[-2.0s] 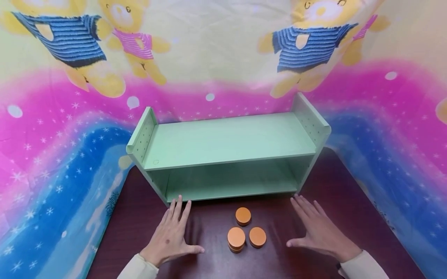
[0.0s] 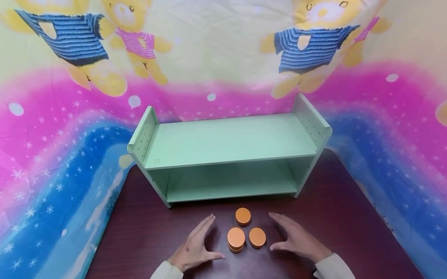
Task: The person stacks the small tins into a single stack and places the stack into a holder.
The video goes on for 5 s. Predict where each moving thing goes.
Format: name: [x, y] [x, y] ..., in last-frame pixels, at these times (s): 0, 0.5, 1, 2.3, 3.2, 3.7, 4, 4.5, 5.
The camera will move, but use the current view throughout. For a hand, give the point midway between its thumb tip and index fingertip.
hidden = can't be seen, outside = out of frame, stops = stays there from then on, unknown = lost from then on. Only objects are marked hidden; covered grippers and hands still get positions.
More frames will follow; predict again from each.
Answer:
small round orange tin: [257, 237] [257, 237] [257, 237] [257, 237] [257, 235] [255, 232] [255, 231] [254, 230] [251, 230]
left hand: [222, 236] [225, 238] [230, 241] [239, 241] stops
right hand: [272, 232] [267, 232] [264, 235] [258, 238] [257, 236] [256, 232] [256, 231] stops

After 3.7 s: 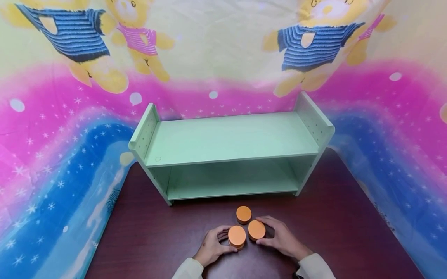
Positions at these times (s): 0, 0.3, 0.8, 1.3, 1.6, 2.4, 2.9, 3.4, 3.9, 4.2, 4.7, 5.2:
small round orange tin: [256, 230] [256, 229] [255, 228] [252, 229] [250, 230] [244, 231] [241, 231] [238, 231] stops
right hand: [257, 230] [257, 229] [257, 228] [254, 229] [252, 230] [245, 232] [243, 232] [240, 232] [238, 232] [238, 232] [241, 232] [246, 232]

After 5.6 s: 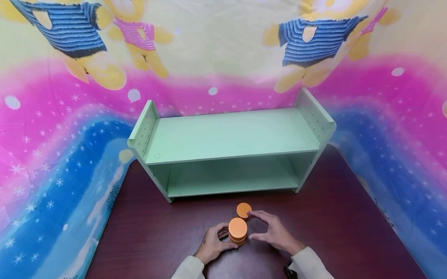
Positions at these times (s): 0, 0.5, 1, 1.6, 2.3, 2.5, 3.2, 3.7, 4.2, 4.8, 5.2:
right hand: [250, 226] [253, 220] [252, 214] [249, 212] [247, 212] [248, 212] [249, 211] [251, 211] [252, 211] stops

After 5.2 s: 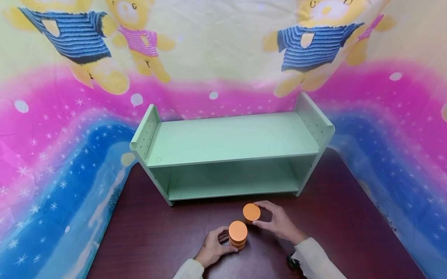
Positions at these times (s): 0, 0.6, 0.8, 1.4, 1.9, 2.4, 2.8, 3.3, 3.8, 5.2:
small round orange tin: [251, 213] [252, 213] [252, 213] [250, 216] [247, 220] [244, 223] [243, 224] [240, 226] stops
right hand: [255, 214] [256, 214] [255, 214] [254, 216] [251, 221] [248, 223] [246, 224] [243, 226] [242, 227] [245, 229]

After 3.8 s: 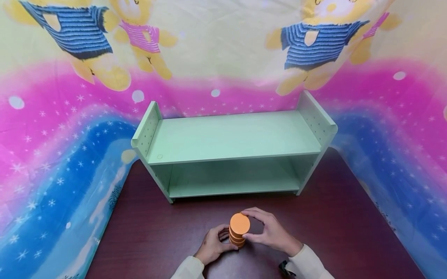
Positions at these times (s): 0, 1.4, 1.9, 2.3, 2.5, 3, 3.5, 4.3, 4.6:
right hand: [243, 225] [246, 227] [248, 232] [249, 234] [249, 235] [246, 237] [242, 239] stops

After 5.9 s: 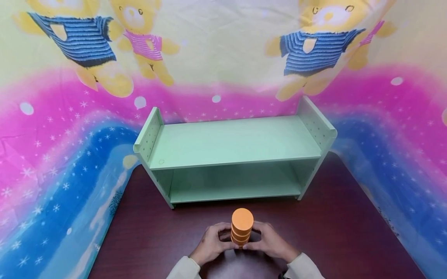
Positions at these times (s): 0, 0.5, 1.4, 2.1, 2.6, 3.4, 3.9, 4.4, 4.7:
stacked pair of orange tins: [240, 242] [241, 240] [241, 237] [239, 231] [239, 227] [239, 219] [238, 212] [238, 204] [238, 199]
small round orange tin: [241, 234] [241, 231] [242, 227] [240, 222] [241, 216] [240, 207] [238, 200] [239, 192] [239, 185]
small round orange tin: [242, 221] [243, 217] [244, 212] [241, 205] [243, 200] [242, 190] [239, 182] [240, 173] [240, 167]
left hand: [241, 239] [241, 237] [242, 233] [240, 228] [240, 224] [240, 216] [238, 209] [238, 202] [238, 196]
right hand: [242, 238] [243, 235] [243, 232] [241, 227] [242, 223] [242, 215] [241, 210] [241, 202] [241, 196]

